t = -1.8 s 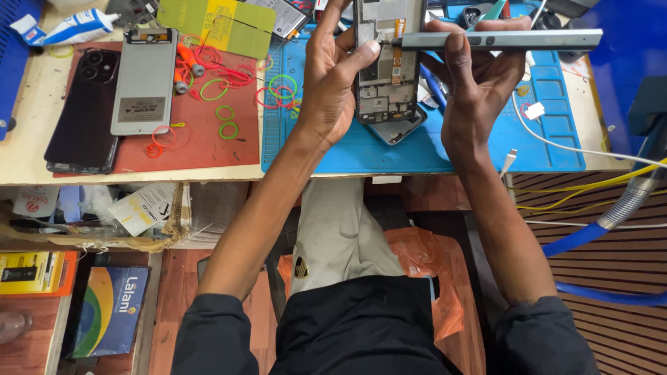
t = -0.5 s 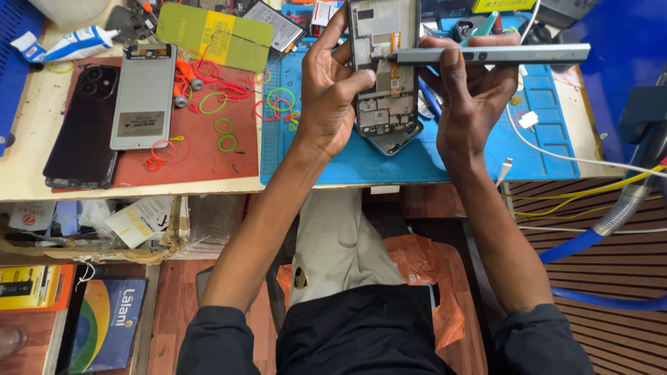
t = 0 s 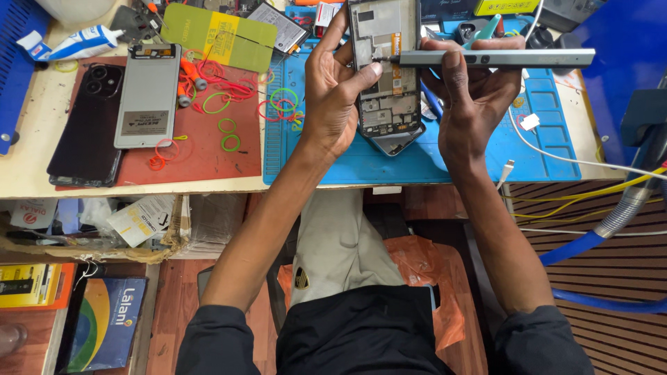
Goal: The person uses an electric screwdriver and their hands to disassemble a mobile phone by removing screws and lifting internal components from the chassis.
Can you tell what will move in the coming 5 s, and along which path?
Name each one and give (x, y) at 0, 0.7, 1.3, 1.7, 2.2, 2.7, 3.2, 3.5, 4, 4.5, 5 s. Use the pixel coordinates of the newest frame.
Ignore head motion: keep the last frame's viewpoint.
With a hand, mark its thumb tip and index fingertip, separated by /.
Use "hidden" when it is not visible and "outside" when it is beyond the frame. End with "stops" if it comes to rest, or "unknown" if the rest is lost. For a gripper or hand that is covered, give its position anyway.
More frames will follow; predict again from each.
open phone chassis with orange strip: (387, 60) (387, 60) (384, 61) (384, 60) (383, 49) (379, 49) (375, 48) (371, 50) (371, 51) (371, 51) (365, 55)
gray electric screwdriver: (493, 58) (491, 53) (489, 57) (490, 60) (494, 56) (491, 55) (486, 54) (482, 53) (483, 54) (480, 52) (474, 53)
left hand: (381, 71)/(355, 0) (381, 69)/(356, 0) (373, 69)/(357, 2) (358, 63)/(348, 4) (328, 28)/outside (341, 38)/(358, 9) (338, 37)/(343, 7) (359, 48)/(360, 10) (359, 46)/(360, 12) (372, 78)/(359, 6) (367, 80)/(356, 11)
right hand: (454, 53)/(479, 48) (453, 52)/(477, 44) (448, 55)/(471, 50) (447, 57)/(471, 58) (461, 55)/(482, 50) (460, 52)/(480, 44) (452, 50)/(471, 45) (444, 51)/(463, 52) (442, 53)/(463, 50) (446, 53)/(465, 47) (434, 56)/(456, 50)

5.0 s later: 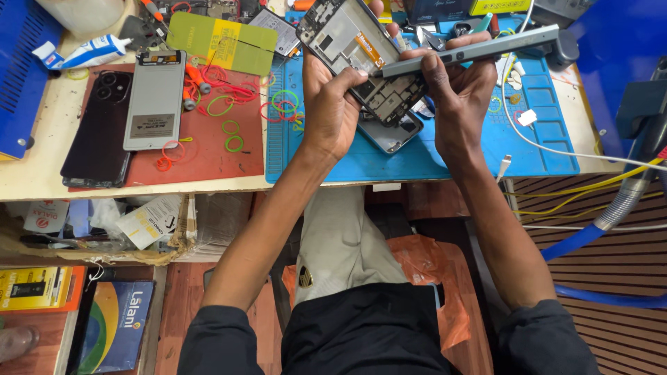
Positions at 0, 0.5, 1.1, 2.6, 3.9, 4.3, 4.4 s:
left hand: (364, 80)/(352, 15) (360, 84)/(347, 12) (359, 89)/(355, 13) (296, 33)/(354, 14) (359, 82)/(355, 28) (370, 77)/(340, 17) (371, 77)/(328, 13)

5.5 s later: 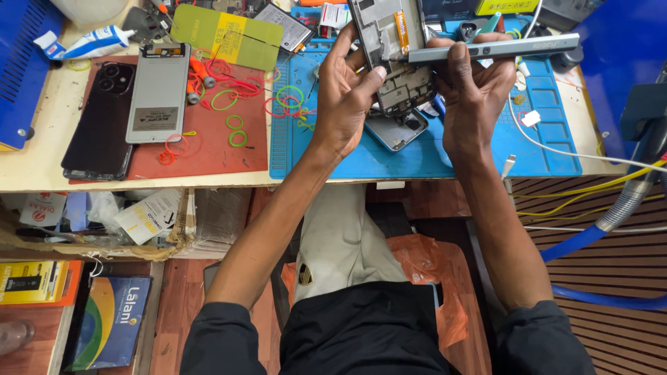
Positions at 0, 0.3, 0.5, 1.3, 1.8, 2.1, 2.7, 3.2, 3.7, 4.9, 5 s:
right hand: (461, 44)/(479, 39) (459, 47)/(477, 41) (460, 50)/(477, 42) (457, 51)/(474, 46) (455, 54)/(473, 50) (456, 53)/(473, 46) (457, 49)/(471, 48) (458, 47)/(471, 46) (457, 48)/(469, 44) (457, 50)/(473, 51) (459, 53)/(475, 51)

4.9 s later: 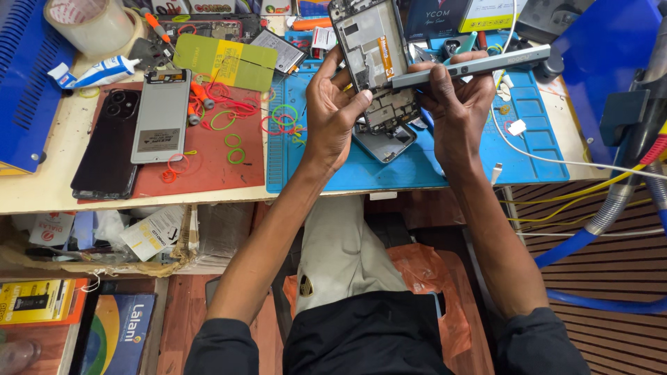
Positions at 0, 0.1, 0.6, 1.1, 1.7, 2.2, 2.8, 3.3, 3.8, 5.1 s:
open phone chassis with orange strip: (376, 60) (375, 61) (374, 65) (374, 67) (374, 67) (375, 64) (365, 84) (367, 97) (365, 106) (365, 106)
gray electric screwdriver: (469, 68) (470, 65) (467, 67) (467, 66) (467, 67) (466, 66) (478, 64) (480, 68) (401, 117) hidden
left hand: (370, 94)/(349, 37) (371, 94)/(354, 38) (371, 92)/(352, 37) (366, 86)/(347, 37) (366, 85)/(349, 37) (367, 76)/(348, 31) (359, 79)/(329, 38) (360, 89)/(347, 53) (375, 69)/(397, 56) (377, 111)/(374, 112)
right hand: (439, 63)/(454, 64) (440, 66)/(456, 64) (438, 65)/(455, 63) (436, 65)/(452, 67) (435, 67)/(451, 65) (438, 69)/(453, 59) (462, 64)/(466, 55) (470, 59)/(469, 53) (384, 123)/(392, 118) (383, 104)/(383, 95)

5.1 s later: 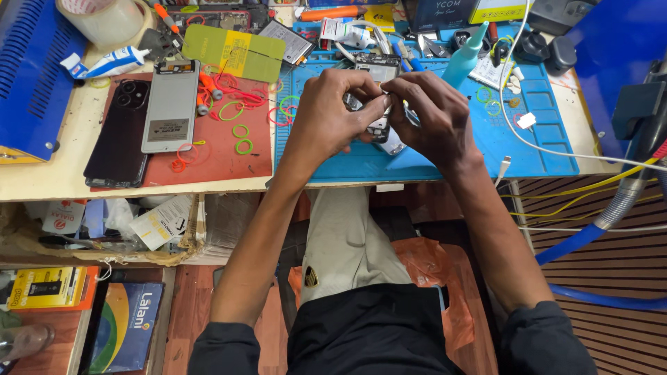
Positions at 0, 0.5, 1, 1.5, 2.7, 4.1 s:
open phone chassis with orange strip: (373, 99) (373, 99) (373, 99) (373, 99) (364, 94) (379, 79)
gray electric screwdriver: hidden (306, 141) (327, 132) (416, 90) (467, 57) (522, 54)
left hand: (385, 100)/(381, 102) (390, 100)/(379, 79) (369, 57)/(375, 52) (338, 11)/(349, 7) (346, 68)/(338, 58) (380, 102)/(382, 54)
right hand: (391, 93)/(391, 84) (405, 83)/(408, 81) (407, 70)/(407, 65) (409, 86)/(418, 57) (464, 56)/(457, 50) (497, 49)/(512, 33)

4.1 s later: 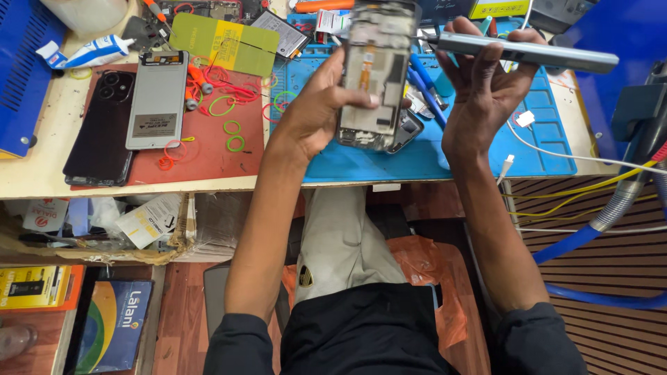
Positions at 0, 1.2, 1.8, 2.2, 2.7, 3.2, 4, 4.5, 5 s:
open phone chassis with orange strip: (375, 77) (370, 126) (384, 89) (382, 102) (381, 103) (380, 104) stops
gray electric screwdriver: (521, 53) (473, 47) (479, 61) (484, 67) (480, 72) (477, 71) stops
left hand: (376, 101)/(378, 51) (368, 118)/(390, 84) (368, 62)/(374, 35) (373, 68)/(386, 49) (374, 64)/(386, 50) (371, 67)/(382, 52) stops
right hand: (497, 48)/(512, 31) (452, 56)/(454, 48) (439, 56)/(461, 42) (436, 55)/(456, 52) (431, 59)/(455, 59) (426, 58)/(452, 56) (423, 57)/(450, 58) (426, 61)/(449, 59) (427, 56)/(447, 58)

